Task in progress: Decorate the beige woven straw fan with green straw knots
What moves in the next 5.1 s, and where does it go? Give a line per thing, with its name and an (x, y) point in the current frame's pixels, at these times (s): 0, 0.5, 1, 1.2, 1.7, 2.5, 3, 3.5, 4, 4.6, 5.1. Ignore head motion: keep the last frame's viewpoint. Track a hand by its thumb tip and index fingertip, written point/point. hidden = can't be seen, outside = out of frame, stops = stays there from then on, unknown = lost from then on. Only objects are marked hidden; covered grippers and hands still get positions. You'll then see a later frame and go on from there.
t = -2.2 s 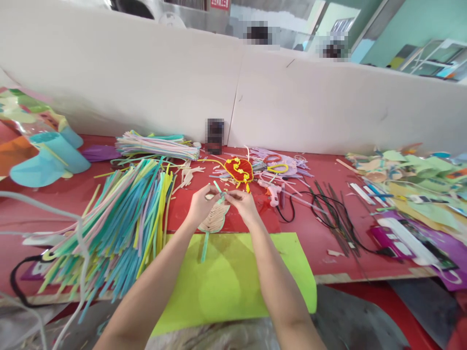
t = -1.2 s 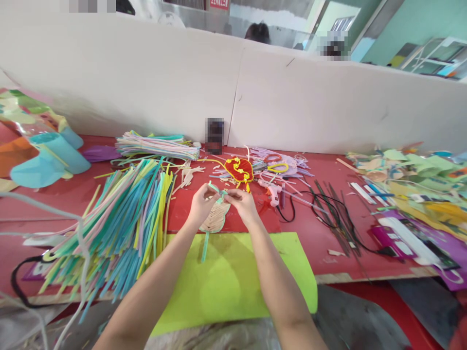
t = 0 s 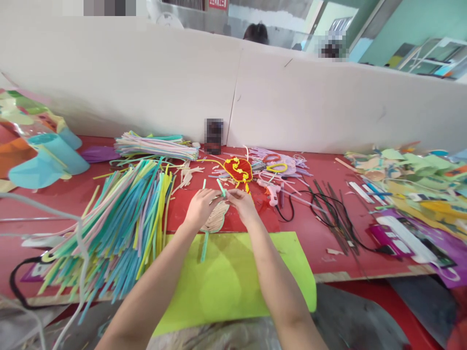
left hand: (223, 199)/(223, 196) (221, 203)/(224, 200) (220, 204)/(224, 202) (222, 200)/(224, 195) (221, 197)/(223, 194) (218, 196)/(218, 197) (215, 191)/(216, 184) (220, 196)/(221, 195) (220, 198)/(218, 199) (216, 193)/(218, 195) (218, 195)/(219, 194)

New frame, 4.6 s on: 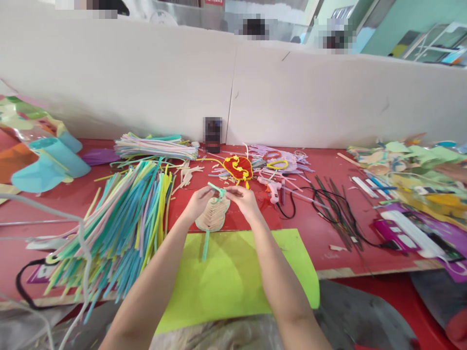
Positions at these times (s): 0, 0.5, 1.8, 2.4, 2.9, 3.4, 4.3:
right hand: (226, 194)/(225, 190) (225, 196)/(225, 192) (225, 192)/(226, 193) (227, 190)/(227, 192) (226, 192)/(226, 191) (223, 196)/(222, 195) (220, 201)/(220, 199)

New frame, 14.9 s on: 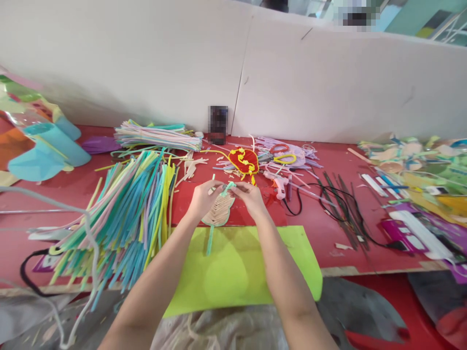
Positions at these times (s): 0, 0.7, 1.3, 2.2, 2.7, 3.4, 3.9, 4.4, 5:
green straw strand: (229, 186) (229, 188) (225, 189) (225, 188) (226, 190) (228, 198) (229, 195) stops
left hand: (223, 187)/(227, 185) (224, 190)/(227, 188) (222, 190)/(223, 190) (222, 193)/(223, 196) (220, 189)/(224, 185) (227, 201)/(227, 202) (227, 196)/(226, 198) (224, 194)/(224, 195) (223, 193)/(224, 192)
right hand: (232, 188)/(231, 185) (230, 191)/(229, 188) (225, 193)/(226, 191) (225, 191)/(225, 190) (228, 192)/(230, 191) (226, 201)/(226, 199) (227, 199)/(227, 196) (228, 196)/(228, 195) (230, 195)/(229, 193)

